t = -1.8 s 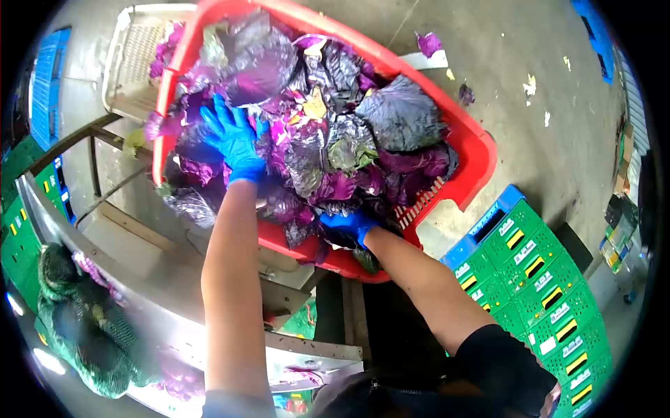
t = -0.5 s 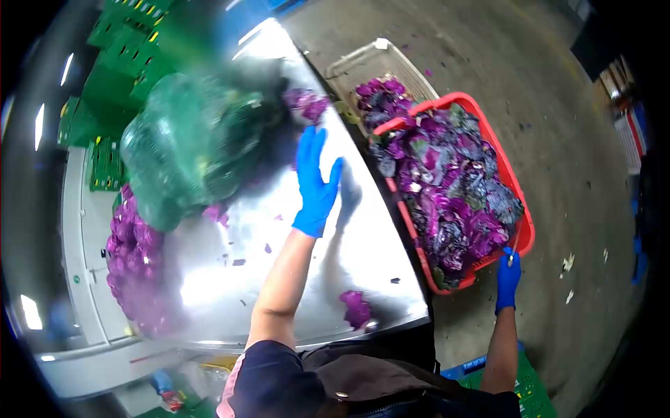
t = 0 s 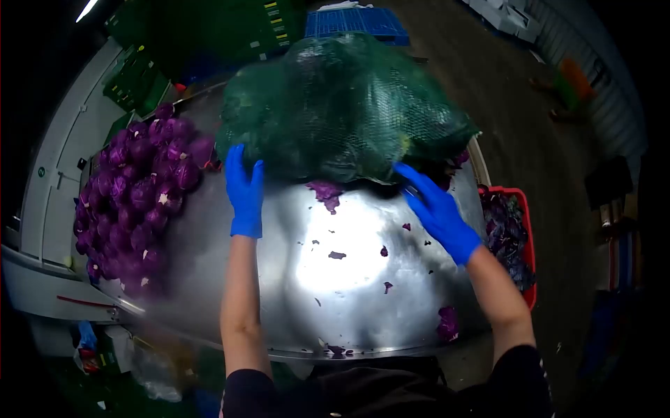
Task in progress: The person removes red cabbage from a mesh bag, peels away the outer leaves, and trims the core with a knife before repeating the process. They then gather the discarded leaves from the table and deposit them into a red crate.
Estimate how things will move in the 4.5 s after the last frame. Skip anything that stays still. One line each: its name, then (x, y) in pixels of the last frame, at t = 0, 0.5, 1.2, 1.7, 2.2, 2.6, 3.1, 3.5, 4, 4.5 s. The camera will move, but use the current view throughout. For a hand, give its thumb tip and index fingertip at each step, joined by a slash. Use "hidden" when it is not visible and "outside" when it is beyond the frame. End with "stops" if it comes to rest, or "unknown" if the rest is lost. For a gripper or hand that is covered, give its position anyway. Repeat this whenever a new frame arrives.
green mesh bag of cabbages: (340, 110) (343, 104) (327, 117) (342, 115) (349, 115) (350, 116) (354, 117) (347, 118) (355, 124) (355, 127)
knife: hidden (235, 126) (275, 97) (391, 89) (411, 85) (429, 88) (448, 83) (407, 103) (416, 93) (430, 117)
left hand: (260, 164)/(241, 147) (228, 127)/(226, 127) (222, 134)/(219, 134) (291, 159)/(288, 149) (339, 152)/(334, 150) (381, 159)/(375, 150) (383, 191)/(376, 193) (407, 136)/(408, 143) (429, 188)/(425, 186) (424, 244)/(421, 242)
right hand: (409, 197)/(403, 166) (242, 131)/(243, 128) (293, 101)/(302, 106) (416, 98)/(399, 88) (438, 94)/(419, 87) (450, 91)/(434, 86) (471, 93)/(455, 85) (431, 103)/(423, 99) (436, 97)/(423, 91) (447, 120)/(437, 114)

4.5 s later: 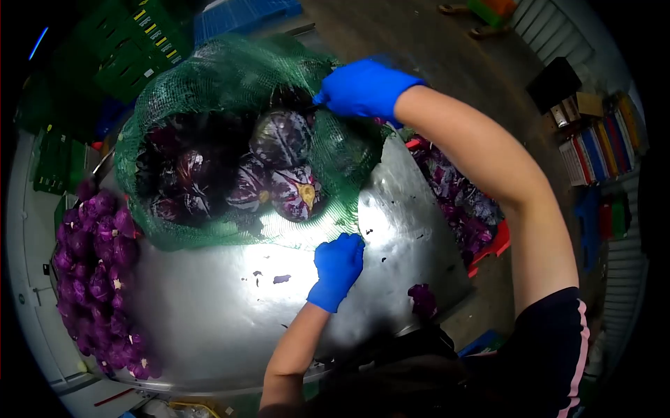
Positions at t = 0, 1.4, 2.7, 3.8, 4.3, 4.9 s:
green mesh bag of cabbages: (246, 141) (251, 179) stops
knife: (312, 108) (379, 279) (377, 299) (365, 290) (380, 306) (378, 262)
red cabbage head: hidden (356, 304) (355, 317) (357, 314) (367, 326) (369, 321)
left hand: (359, 247)/(356, 245) (363, 319)/(324, 295) (351, 331)/(320, 301) (374, 323)/(327, 299) (372, 343)/(347, 303) (383, 336)/(342, 308)
right hand: (333, 104)/(322, 98) (378, 304)/(376, 290) (382, 321)/(376, 290) (371, 300)/(366, 285) (381, 318)/(384, 290) (374, 278)/(381, 263)

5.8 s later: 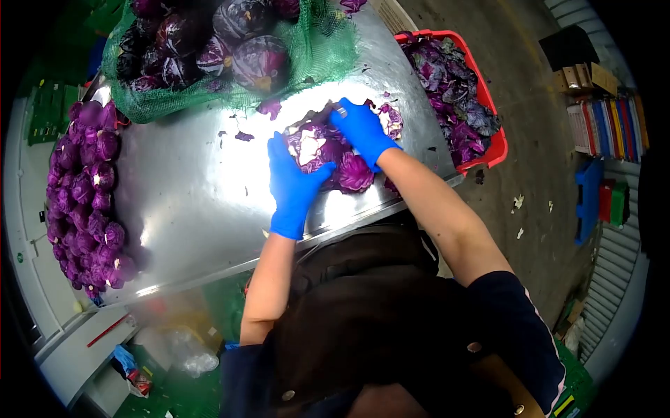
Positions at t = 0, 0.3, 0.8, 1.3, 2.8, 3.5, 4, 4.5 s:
knife: (337, 109) (357, 116) (322, 114) (346, 90) (297, 145) (323, 118) (324, 135) (325, 143)
red cabbage head: (314, 153) (315, 154) (315, 145) (310, 167) (294, 161) (289, 168) (292, 175) (306, 179)
bunch of purple cabbage leaves: (354, 173) (354, 173) (354, 173) (357, 172) (332, 176) (332, 176) (337, 172) (410, 107)
left hand: (332, 166)/(277, 132) (327, 178)/(277, 133) (331, 162)/(282, 131) (306, 195)/(285, 140) (323, 172)/(269, 145) (302, 175)/(256, 160) (289, 197)/(271, 166) (297, 196)/(291, 152)
right hand: (332, 117)/(340, 112) (365, 135)/(374, 126) (328, 124)/(333, 119) (348, 119)/(362, 96) (315, 170)/(312, 141) (314, 150)/(314, 134) (327, 152)/(332, 130) (319, 161)/(317, 126)

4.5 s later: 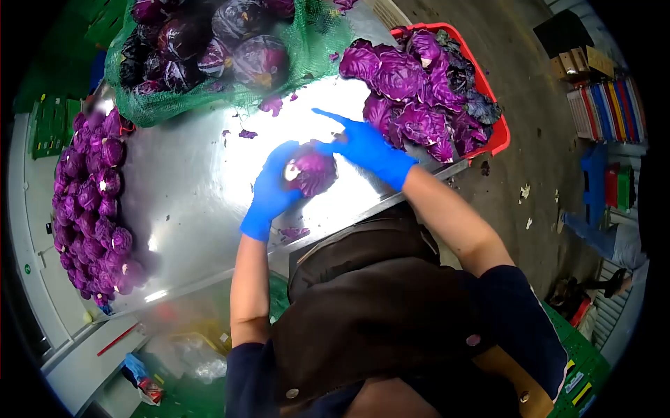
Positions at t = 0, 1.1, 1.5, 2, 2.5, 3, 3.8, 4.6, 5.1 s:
knife: (327, 132) (320, 139) (338, 126) (285, 168) (330, 159) (340, 83) (322, 118) (261, 140) (267, 169)
red cabbage head: (310, 169) (320, 157) (315, 175) (299, 177) (295, 169) (275, 201) (278, 202) (272, 202) (255, 205)
purple cabbage leaf: hidden hidden (325, 135) (337, 119) stops
left hand: (302, 187)/(293, 143) (337, 169)/(291, 140) (332, 190)/(283, 161) (309, 191)/(271, 165) (319, 164)/(258, 158) (243, 194)/(260, 177) (303, 202)/(294, 184) (305, 196)/(296, 173) (271, 192)/(267, 175)
right hand: (321, 148)/(317, 116) (328, 138)/(334, 146) (337, 135)/(341, 129) (308, 179)/(303, 160) (333, 174)/(332, 152) (364, 99)/(361, 88) (323, 138)/(315, 102) (280, 191)/(272, 169) (258, 206)/(252, 160)

